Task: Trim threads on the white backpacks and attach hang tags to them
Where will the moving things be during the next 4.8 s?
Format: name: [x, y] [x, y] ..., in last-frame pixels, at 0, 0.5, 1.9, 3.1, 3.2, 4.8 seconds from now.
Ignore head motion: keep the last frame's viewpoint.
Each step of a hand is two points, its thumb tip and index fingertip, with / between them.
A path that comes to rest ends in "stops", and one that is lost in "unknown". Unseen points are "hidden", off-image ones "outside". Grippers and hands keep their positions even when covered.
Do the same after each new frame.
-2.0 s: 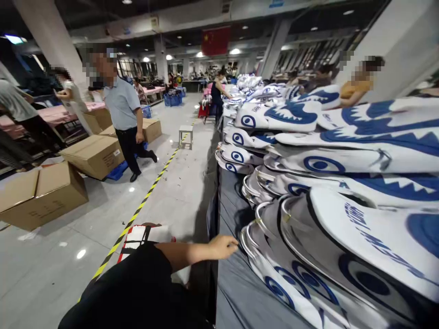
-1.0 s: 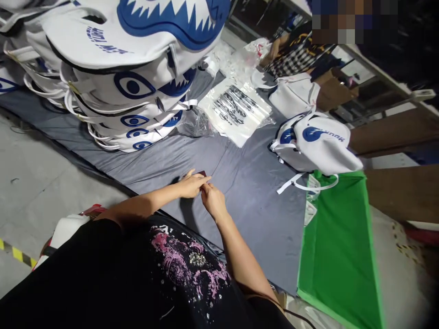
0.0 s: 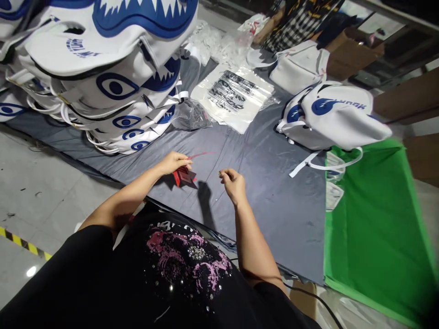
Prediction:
bunch of red hang tags: [184, 177] [165, 173] [183, 176] [169, 172] [170, 167] [178, 173]
left hand: [192, 162]/[191, 165] [164, 154]/[162, 156] [178, 173]/[178, 173] [147, 155]/[149, 159] [150, 154]/[152, 158] unknown
right hand: [222, 174]/[220, 174] [223, 190]/[224, 192] unknown

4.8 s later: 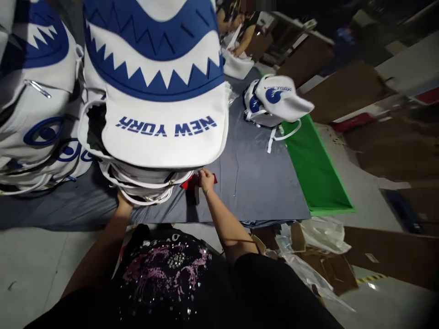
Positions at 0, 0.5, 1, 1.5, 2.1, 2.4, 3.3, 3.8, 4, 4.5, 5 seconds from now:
red hang tag with string: hidden [213, 181] [232, 179] [166, 238] [102, 233] [101, 233] [99, 230] [115, 217] [119, 216] [112, 202] [108, 196]

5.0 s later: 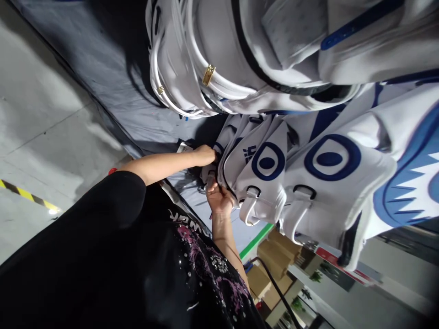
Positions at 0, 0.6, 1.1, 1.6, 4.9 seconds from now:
red hang tag with string: [184, 148] [181, 152] [185, 186] [178, 152] [195, 182]
left hand: [211, 158]/[211, 160] [208, 160]/[208, 162] [212, 170]/[217, 170] [207, 159]/[208, 162] [206, 178]/[205, 180]
right hand: [221, 188]/[220, 182] [221, 188]/[220, 181] [222, 188]/[221, 181] [223, 188]/[221, 181] [213, 175]/[210, 174]

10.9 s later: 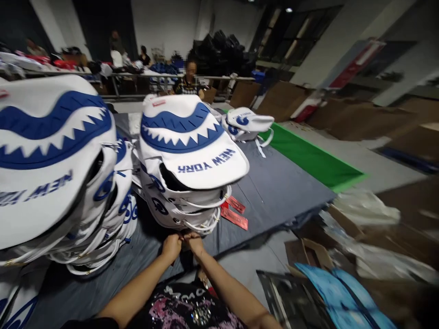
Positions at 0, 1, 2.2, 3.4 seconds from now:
red hang tag with string: hidden [228, 201] [149, 271] [155, 265]
left hand: [177, 239]/[181, 238] [304, 243]/[294, 246] [140, 252]/[147, 245] [154, 231]/[160, 229]

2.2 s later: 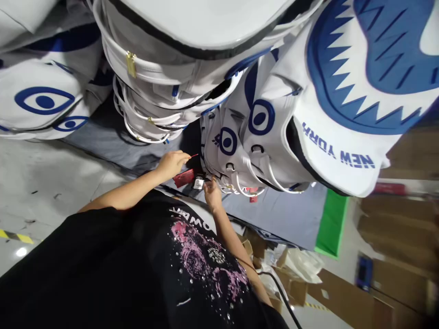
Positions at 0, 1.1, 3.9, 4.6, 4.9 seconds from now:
red hang tag with string: [183, 178] [181, 176] [186, 176] [195, 161] [199, 171]
left hand: [186, 160]/[192, 160] [200, 154]/[204, 158] [213, 166]/[212, 167] [206, 157]/[209, 157] [208, 166]/[211, 168]
right hand: [206, 184]/[208, 176] [225, 169]/[228, 170] [223, 177]/[220, 178] [218, 168]/[217, 173] [223, 166]/[220, 169]

